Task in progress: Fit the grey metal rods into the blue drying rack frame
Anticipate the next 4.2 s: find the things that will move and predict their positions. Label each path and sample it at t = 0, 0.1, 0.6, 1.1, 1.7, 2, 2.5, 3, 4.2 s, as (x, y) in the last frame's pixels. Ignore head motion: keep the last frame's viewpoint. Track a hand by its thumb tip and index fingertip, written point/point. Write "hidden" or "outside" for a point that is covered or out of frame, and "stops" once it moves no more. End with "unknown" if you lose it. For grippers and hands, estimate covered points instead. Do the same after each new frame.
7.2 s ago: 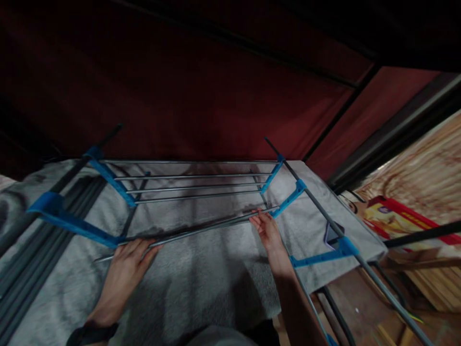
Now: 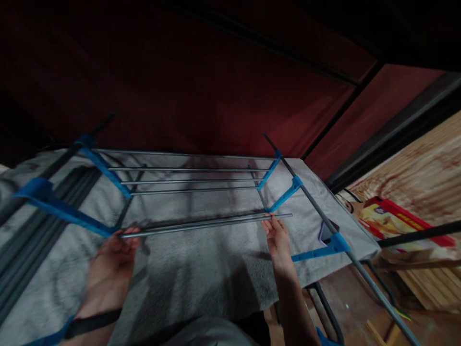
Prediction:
grey metal rod: (218, 224) (218, 224) (228, 227) (222, 228) (220, 227) (208, 230) (203, 232) (205, 232) (196, 224)
right hand: (272, 216)/(274, 220) (269, 219)/(273, 222) (259, 225)/(262, 225) (255, 226)/(257, 223) (258, 224)/(259, 222) (260, 224)/(262, 223) (257, 225)/(259, 224) (255, 226)/(256, 228) (256, 214)/(259, 218)

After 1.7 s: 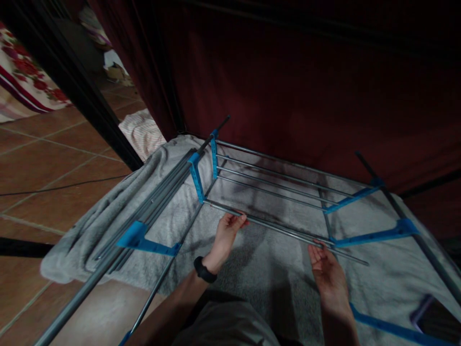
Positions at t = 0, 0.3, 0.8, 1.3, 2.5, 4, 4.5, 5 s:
grey metal rod: (284, 232) (271, 228) (266, 228) (266, 229) (261, 218) (261, 217) (264, 220) (268, 225)
left hand: (248, 216)/(244, 216) (237, 211)/(231, 217) (235, 214)/(228, 217) (236, 219)/(229, 219) (214, 206)/(214, 206) unknown
right hand: (322, 247)/(323, 246) (324, 249)/(327, 249) (321, 248)/(323, 248) (317, 248)/(317, 251) (323, 236)/(325, 242) (331, 233)/(334, 236) (343, 240)/(344, 242) (352, 255)/(355, 256)

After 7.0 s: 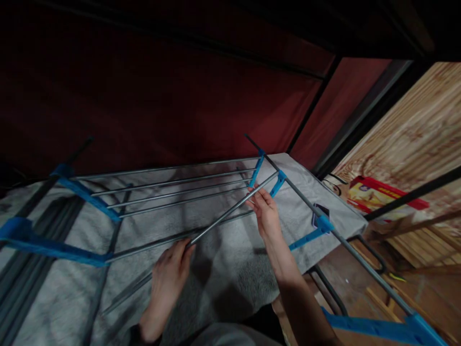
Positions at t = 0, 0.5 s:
left hand: (192, 249)/(192, 243) (184, 249)/(182, 242)
right hand: (255, 194)/(255, 190) (260, 195)/(264, 197)

